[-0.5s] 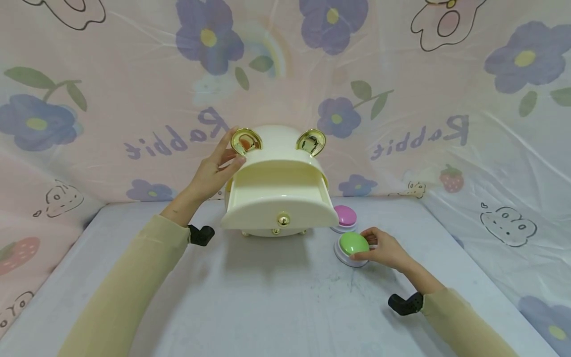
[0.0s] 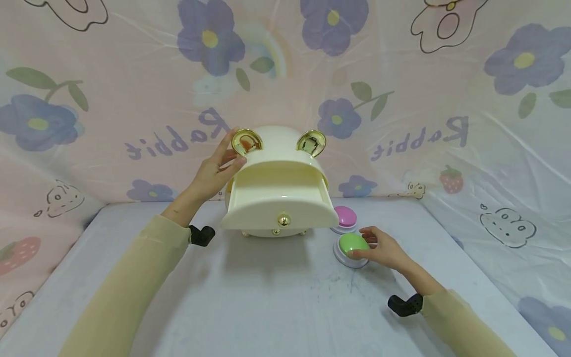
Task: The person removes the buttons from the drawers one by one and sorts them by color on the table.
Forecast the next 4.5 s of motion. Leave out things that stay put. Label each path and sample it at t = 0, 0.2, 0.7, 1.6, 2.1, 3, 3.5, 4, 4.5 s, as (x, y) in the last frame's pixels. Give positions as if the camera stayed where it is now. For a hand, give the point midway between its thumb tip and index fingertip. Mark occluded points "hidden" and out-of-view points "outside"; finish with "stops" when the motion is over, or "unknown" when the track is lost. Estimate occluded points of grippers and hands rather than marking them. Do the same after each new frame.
right hand: (358, 244) (358, 236) (355, 226) (356, 211) (352, 210) (333, 214) (316, 220) (301, 227) (293, 226)

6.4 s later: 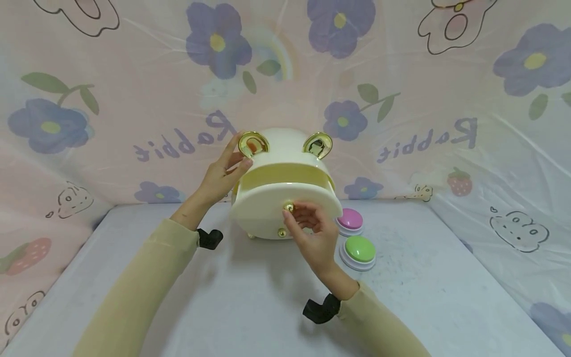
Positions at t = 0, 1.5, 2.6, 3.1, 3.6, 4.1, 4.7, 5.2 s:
cream arched drawer with gold knob: (287, 197) (285, 183) stops
right hand: (292, 212) (289, 187) (291, 195) (292, 205) (292, 210) (286, 214) stops

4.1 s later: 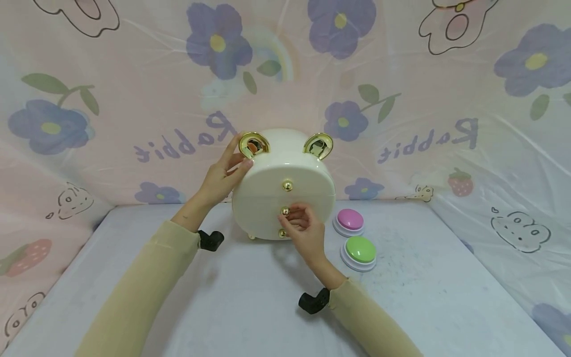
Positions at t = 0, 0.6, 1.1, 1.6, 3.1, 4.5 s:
cream rectangular drawer with gold knob: (284, 210) (284, 210) (284, 211) (284, 215) (286, 226) (288, 237)
right hand: (286, 214) (286, 214) (286, 215) (287, 220) (289, 240) (293, 258)

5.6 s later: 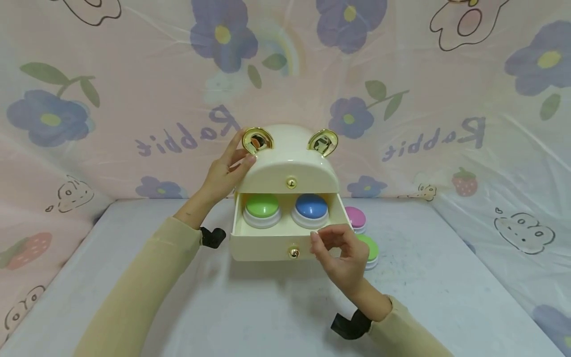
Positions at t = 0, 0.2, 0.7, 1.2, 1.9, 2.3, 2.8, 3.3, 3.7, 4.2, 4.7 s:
blue button with white base: (310, 210) (310, 210) (310, 210) (310, 210) (309, 211) (308, 211) (305, 216) (299, 221) (299, 223) (298, 222) (297, 218)
right hand: (319, 236) (318, 223) (306, 210) (303, 206) (304, 208) (304, 211) (306, 212) (299, 221) (300, 223) (298, 222) (297, 213)

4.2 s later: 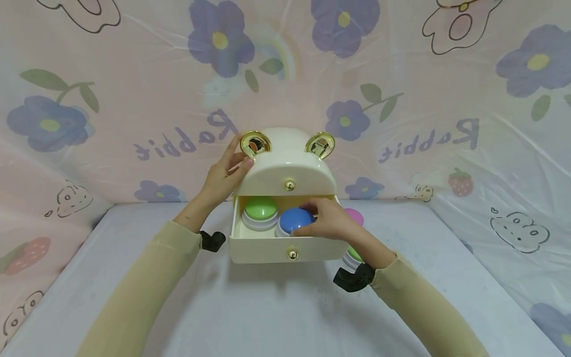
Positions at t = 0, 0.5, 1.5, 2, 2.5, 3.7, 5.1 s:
blue button with white base: (295, 223) (294, 219) (301, 208) (318, 202) (339, 205) (373, 222) (377, 265)
right hand: (296, 223) (295, 215) (301, 202) (320, 196) (343, 198) (376, 215) (381, 261)

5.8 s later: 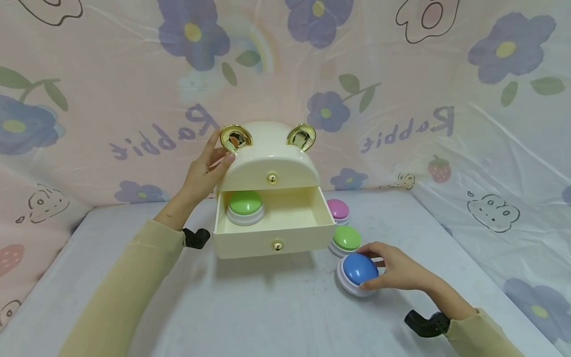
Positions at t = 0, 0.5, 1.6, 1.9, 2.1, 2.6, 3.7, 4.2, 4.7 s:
right hand: (362, 270) (361, 276) (360, 267) (358, 253) (358, 239) (355, 217) (298, 191) (272, 195) (263, 198)

